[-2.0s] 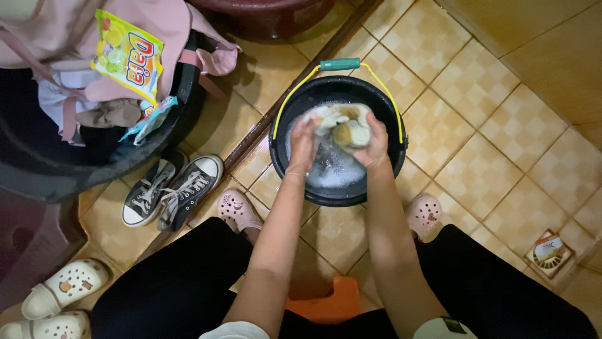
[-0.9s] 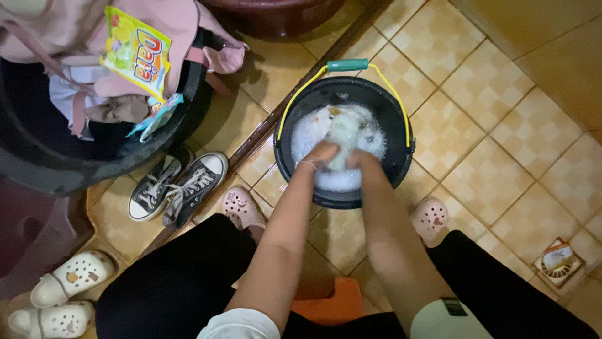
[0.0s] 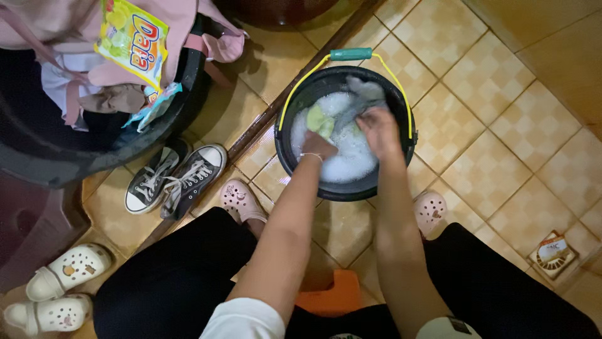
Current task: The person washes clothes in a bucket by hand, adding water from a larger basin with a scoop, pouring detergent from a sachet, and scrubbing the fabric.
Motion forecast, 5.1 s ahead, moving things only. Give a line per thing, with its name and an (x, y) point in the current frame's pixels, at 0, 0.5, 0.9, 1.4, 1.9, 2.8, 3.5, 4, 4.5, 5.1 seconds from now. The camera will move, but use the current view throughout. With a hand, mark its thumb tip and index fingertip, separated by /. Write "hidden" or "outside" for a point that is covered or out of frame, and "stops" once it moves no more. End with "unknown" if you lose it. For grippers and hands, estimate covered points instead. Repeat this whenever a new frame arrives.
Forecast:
white sock with tan patches: hidden hidden (353, 136) (376, 135) (366, 132) (348, 127) (345, 136) (349, 134) (326, 132) (334, 123)
gray sock: (361, 99) (351, 118) (324, 127) (327, 112) hidden hidden hidden hidden hidden hidden
left hand: (333, 149)/(311, 135) (340, 147)/(338, 148) (319, 111)/(325, 112) (336, 114)/(341, 112) (334, 150)/(329, 137) (328, 124)/(339, 127) (338, 136)/(340, 130) (330, 135)/(326, 137) (328, 128)/(328, 130) (293, 130)/(290, 132)
right hand: (371, 111)/(363, 108) (344, 156)/(351, 147) (349, 121)/(339, 122) (378, 119)/(355, 98) (358, 131)/(362, 116) (365, 128)/(367, 127) (351, 142)/(350, 133) (366, 137)/(366, 138) (348, 133)/(333, 137) (378, 121)/(375, 115)

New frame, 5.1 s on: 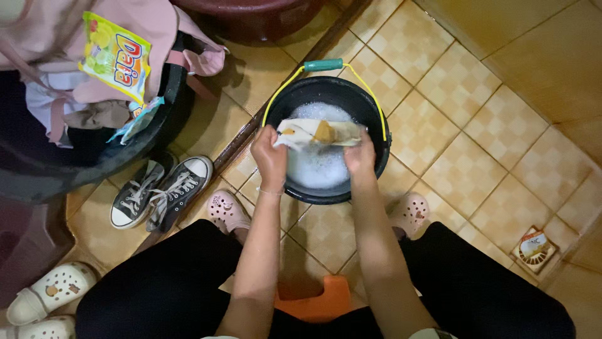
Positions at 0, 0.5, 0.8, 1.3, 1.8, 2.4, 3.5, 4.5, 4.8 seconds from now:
light green sock: hidden hidden hidden hidden (340, 163) (338, 133) (311, 135) (322, 126) (322, 126)
pink sock: hidden hidden hidden hidden (314, 175) (312, 163) (305, 157) (343, 137) (338, 140)
left hand: (279, 142)/(276, 144) (307, 157)/(301, 141) (313, 172)/(309, 161) (323, 156)/(320, 156) (316, 147)/(320, 150) (314, 131)/(329, 135) (297, 132)/(310, 135) (327, 167)/(310, 150) (324, 166)/(313, 155)
right hand: (362, 129)/(359, 124) (330, 132)/(335, 120) (332, 152)/(334, 144) (333, 155)/(335, 150) (327, 141)/(326, 143) (343, 130)/(332, 127) (342, 124)/(329, 127) (346, 143)/(350, 138) (336, 154)/(340, 153)

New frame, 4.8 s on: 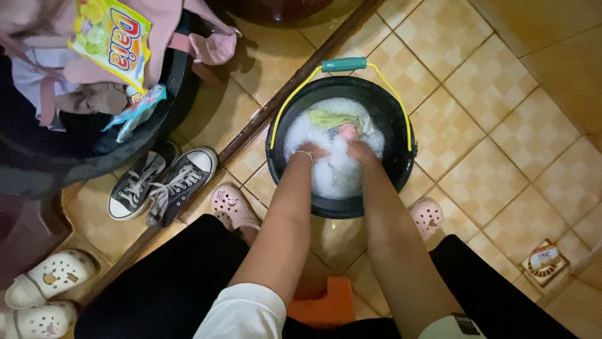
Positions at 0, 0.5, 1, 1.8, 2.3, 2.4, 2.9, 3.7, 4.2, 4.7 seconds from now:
white sock with tan patches: hidden (339, 144) (360, 167) (344, 170) (344, 170) (344, 170) (344, 170) (344, 170) hidden hidden
light green sock: (331, 119) (346, 128) (365, 140) (321, 166) (321, 166) (321, 166) (321, 166) hidden hidden hidden
gray sock: hidden (337, 114) (329, 134) (336, 120) (340, 113) (342, 114) hidden hidden hidden hidden
pink sock: (348, 131) (339, 144) (326, 161) (311, 130) (303, 120) (301, 121) (296, 121) (329, 144) (328, 133) (328, 124)
left hand: (331, 157)/(320, 143) (330, 119)/(328, 117) (325, 161)/(334, 145) (319, 128)/(313, 112) (296, 123)/(306, 114) (296, 121)/(308, 114) (299, 126)/(306, 121) (314, 124)/(302, 110) (325, 168)/(323, 147) (338, 150)/(331, 131)
right hand: (344, 145)/(348, 144) (346, 125)/(341, 130) (369, 144)/(369, 144) (344, 121)/(359, 103) (349, 107)/(344, 107) (356, 106)/(351, 103) (331, 135)/(335, 117) (368, 120)/(379, 107) (333, 144)/(347, 133) (331, 128)/(332, 120)

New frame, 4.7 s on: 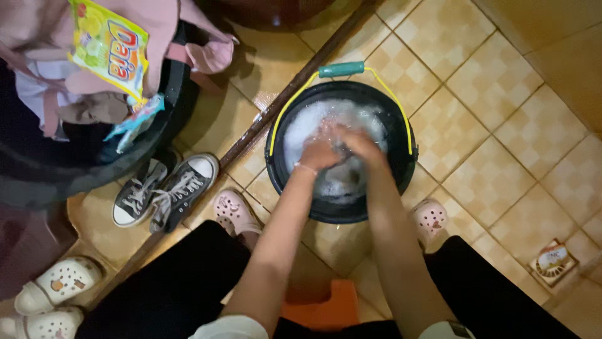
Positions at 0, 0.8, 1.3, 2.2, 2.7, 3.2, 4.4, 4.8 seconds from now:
light green sock: hidden hidden hidden hidden hidden (354, 167) (348, 149) hidden
gray sock: hidden hidden hidden hidden hidden (336, 156) (342, 141) (346, 155)
pink sock: (331, 130) (325, 169) hidden hidden hidden hidden hidden (336, 176)
left hand: (341, 156)/(334, 136) (345, 159)/(343, 159) (334, 145)/(332, 148) (340, 167)/(334, 161) (330, 182)/(324, 176) (331, 128)/(337, 122) (344, 164)/(341, 164) (339, 135)/(342, 141)
right hand: (333, 134)/(334, 126) (337, 150)/(342, 149) (338, 143)/(339, 145) (340, 185)/(347, 179) (334, 164)/(337, 139) (349, 137)/(348, 137) (345, 144)/(350, 141) (354, 145)/(351, 148)

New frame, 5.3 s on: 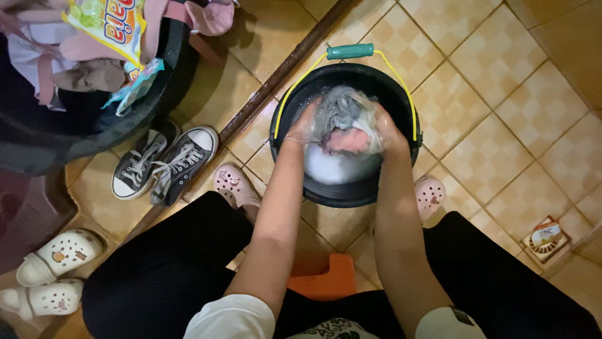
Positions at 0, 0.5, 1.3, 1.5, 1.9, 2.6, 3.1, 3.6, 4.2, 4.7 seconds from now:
white sock with tan patches: hidden hidden hidden hidden hidden (347, 130) (372, 123) (367, 130) (371, 143) (400, 146)
light green sock: hidden hidden hidden hidden hidden (352, 154) (379, 149) (345, 127) (340, 163) (340, 163)
gray sock: (339, 111) (345, 111) (343, 129) (341, 111) (337, 133) (330, 174) (340, 156) (331, 143) (322, 128) (313, 113)
pink sock: (347, 140) (353, 124) (337, 152) (336, 135) hidden hidden (335, 99) (344, 90) (356, 116) (356, 116)
left hand: (321, 98)/(333, 102) (334, 116)/(332, 116) (340, 125)/(348, 129) (333, 108)/(334, 109) (332, 143)/(329, 140) (334, 120)/(336, 125) (317, 93)/(324, 102) (309, 91)/(324, 89) (344, 125)/(349, 123) (303, 98)/(310, 89)
right hand: (368, 99)/(350, 100) (361, 124)/(364, 112) (349, 147)/(349, 142) (346, 135)/(348, 128) (355, 152)/(358, 144) (345, 142)/(343, 139) (364, 123)/(359, 117) (370, 121)/(366, 113) (381, 142)/(379, 144) (404, 147)/(410, 119)

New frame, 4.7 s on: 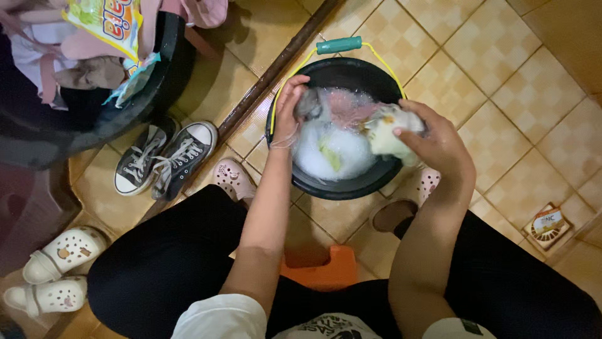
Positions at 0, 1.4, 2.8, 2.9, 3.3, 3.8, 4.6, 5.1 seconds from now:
left hand: (299, 90)/(306, 82) (329, 156)/(333, 151) (371, 146)/(342, 119) (386, 169)/(348, 143) (354, 137)/(351, 128) (331, 104)/(335, 117) (351, 86)/(361, 81) (364, 129)/(360, 103)
right hand: (397, 131)/(402, 105) (339, 142)/(344, 123) (357, 93)/(355, 93) (345, 94)/(348, 83) (324, 141)/(318, 120) (327, 150)/(325, 127) (332, 129)/(341, 106) (341, 95)/(343, 108)

